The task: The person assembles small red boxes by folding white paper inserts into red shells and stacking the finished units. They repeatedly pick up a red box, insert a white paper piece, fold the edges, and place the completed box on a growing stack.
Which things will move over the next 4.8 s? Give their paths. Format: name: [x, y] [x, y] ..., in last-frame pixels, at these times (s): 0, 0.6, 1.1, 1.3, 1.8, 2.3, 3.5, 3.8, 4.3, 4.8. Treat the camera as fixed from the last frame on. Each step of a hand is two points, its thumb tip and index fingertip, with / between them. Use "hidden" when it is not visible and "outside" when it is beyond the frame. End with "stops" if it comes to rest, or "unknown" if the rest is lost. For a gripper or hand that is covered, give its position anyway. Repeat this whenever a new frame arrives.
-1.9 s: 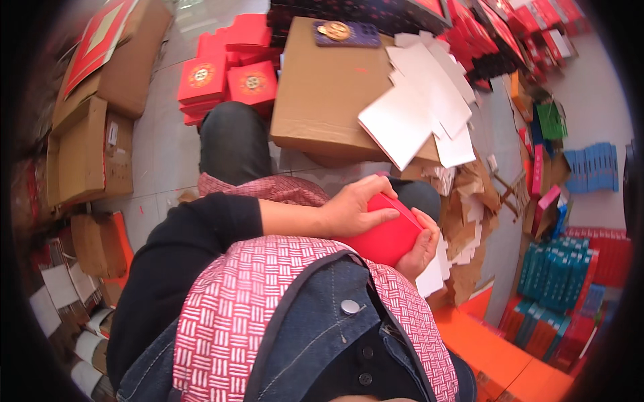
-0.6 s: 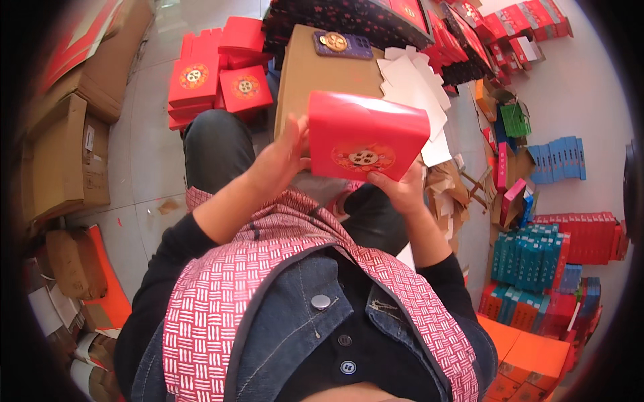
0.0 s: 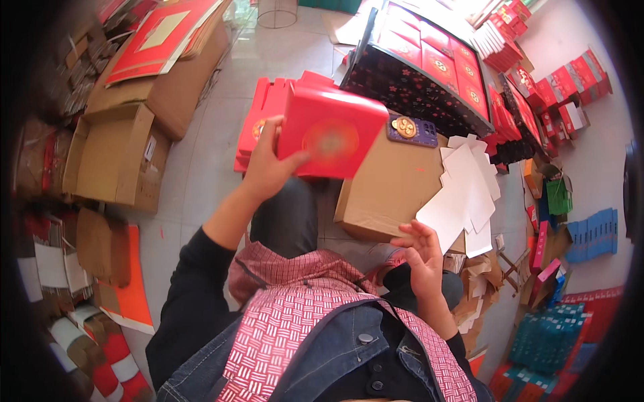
red box with gold emblem: [330, 133] [360, 242] [350, 252] [344, 252] [326, 256] [256, 158] [283, 100] stops
left hand: [309, 152]/[293, 120] [340, 235]/[324, 174] [313, 250]/[317, 212] [307, 247]/[310, 209] [286, 231]/[295, 215] [232, 144]/[243, 142] [298, 109]/[302, 99] [355, 184]/[361, 175] [392, 220]/[395, 213] [393, 213]/[396, 205]
right hand: [405, 247]/[414, 219] [389, 240]/[396, 214] [388, 252]/[374, 227] [382, 250]/[367, 227] [356, 238]/[345, 228] [368, 198]/[369, 177] [422, 261]/[439, 244] [426, 252]/[434, 243] stops

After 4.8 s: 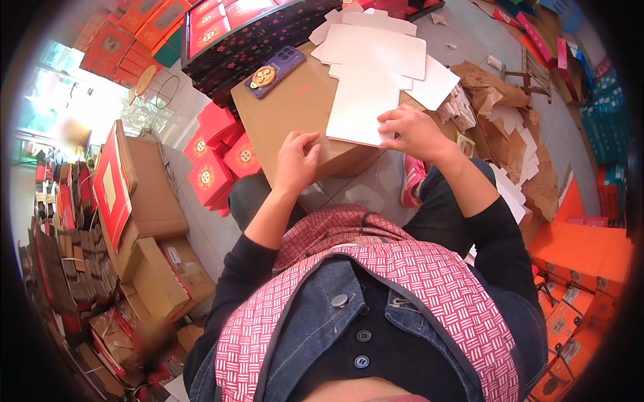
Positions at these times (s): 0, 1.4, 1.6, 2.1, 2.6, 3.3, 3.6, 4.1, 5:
red and white foldable box: [367, 77] [370, 76] [370, 72] [403, 113] [424, 208] [428, 208] [428, 210] [427, 216] [422, 214]
left hand: [318, 145]/[317, 136] [328, 124]/[332, 118] [332, 118]/[336, 110] [372, 118]/[376, 89] [410, 199]/[410, 188] [417, 199]/[415, 171] [422, 206]/[423, 170] [427, 212]/[422, 181] [424, 196]/[423, 190]
right hand: [385, 144]/[384, 131] [387, 127]/[386, 121] [390, 124]/[392, 118] [419, 133]/[399, 129] [448, 174]/[427, 180] [450, 183]/[435, 161] [448, 182]/[431, 164] [445, 185]/[428, 163] [442, 193]/[426, 170]

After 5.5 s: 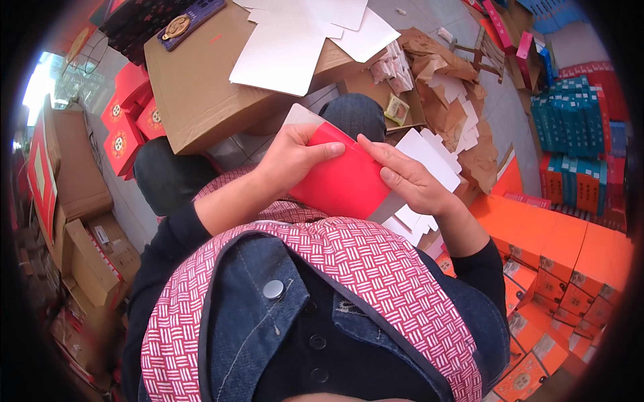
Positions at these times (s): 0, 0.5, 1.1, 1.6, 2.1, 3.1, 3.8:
red and white foldable box: [340, 176] [342, 178] [340, 176] [358, 136] [350, 171] [360, 169] [360, 172]
left hand: [341, 146]/[345, 147] [344, 149]/[346, 150] [345, 140]/[339, 137] [346, 135]/[322, 72] [344, 115]/[354, 116] [353, 129]/[349, 104] [360, 136]/[359, 123]
right hand: [381, 173]/[360, 140] [381, 178]/[359, 147] [381, 177]/[368, 137] [407, 143]/[406, 120] [405, 148]/[396, 131] [382, 134]/[370, 114] [401, 145]/[392, 130]

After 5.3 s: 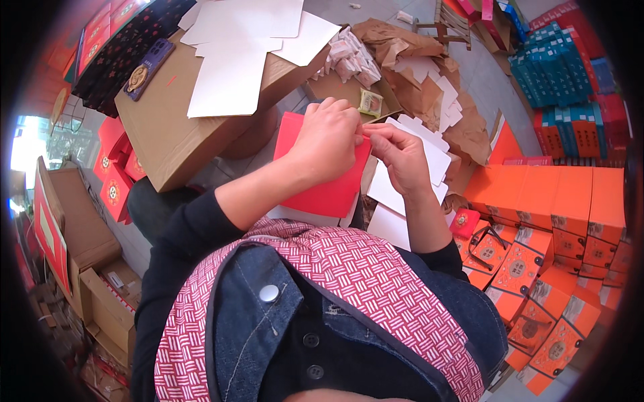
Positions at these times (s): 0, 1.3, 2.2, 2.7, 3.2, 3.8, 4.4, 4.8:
red and white foldable box: [322, 176] [281, 143] [190, 127] [204, 82] [163, 103] [285, 158] [319, 181] [325, 180]
bunch of small white packets: hidden hidden [341, 60] outside hidden hidden hidden hidden
left hand: [353, 138]/[350, 136] [259, 116]/[247, 107] [158, 117]/[178, 115] [161, 98]/[190, 87] [144, 136]/[163, 112] [247, 144]/[242, 111] [301, 144]/[305, 137] [307, 148]/[306, 139]
right hand: [370, 140]/[365, 131] [340, 84]/[333, 69] [336, 63]/[340, 58] outside [176, 91]/[209, 34] [327, 138]/[331, 102] [371, 146]/[357, 135] [341, 132]/[337, 135]

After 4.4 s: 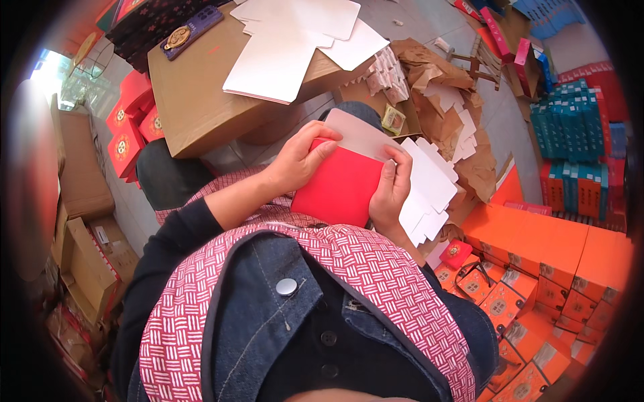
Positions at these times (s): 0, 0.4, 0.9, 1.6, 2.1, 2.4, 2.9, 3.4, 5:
red and white foldable box: [340, 184] [347, 185] [346, 179] [347, 181] [346, 183] [350, 185] [355, 189] [356, 190] [346, 188]
left hand: [332, 145]/[336, 139] [336, 150]/[336, 141] [340, 151]/[332, 136] [345, 164]/[340, 145] [342, 157]/[332, 146] [344, 159]/[335, 149] [356, 171]/[348, 157] [355, 169]/[348, 156] [350, 170]/[345, 145]
right hand: [397, 162]/[385, 150] [374, 143]/[368, 145] [359, 149]/[347, 129] [360, 148]/[348, 131] [372, 141]/[362, 132] [391, 158]/[388, 145] [399, 164]/[392, 153] [395, 166]/[393, 152] [397, 175]/[382, 168]

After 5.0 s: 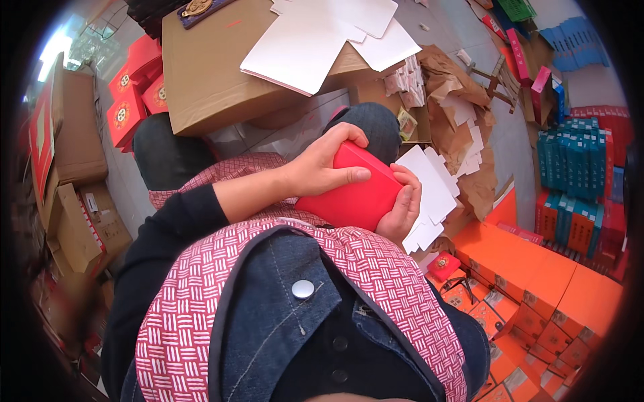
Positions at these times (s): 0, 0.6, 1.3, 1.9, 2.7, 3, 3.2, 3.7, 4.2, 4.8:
red and white foldable box: [354, 191] [329, 177] [218, 88] [87, 111] [122, 74] [115, 78] stops
flat white box blank: [312, 32] [312, 32] [312, 32] [312, 32] [312, 32] [312, 32] [312, 32] [312, 32] [312, 32] [312, 16]
left hand: [363, 174]/[362, 147] [333, 152]/[332, 146] [150, 127]/[174, 105] [99, 120]/[100, 121] [127, 81]/[132, 91] [108, 91]/[100, 96] [124, 93]/[121, 86] [160, 84]/[161, 72] [180, 81]/[182, 68] [190, 89]/[191, 76]
right hand: [409, 186]/[395, 177] [368, 167]/[366, 163] [229, 122]/[221, 88] [203, 137]/[201, 119] [205, 121]/[204, 112] [286, 98]/[294, 54] [304, 106]/[315, 73] [316, 105]/[313, 71] [326, 98]/[310, 67] [317, 88]/[308, 81]

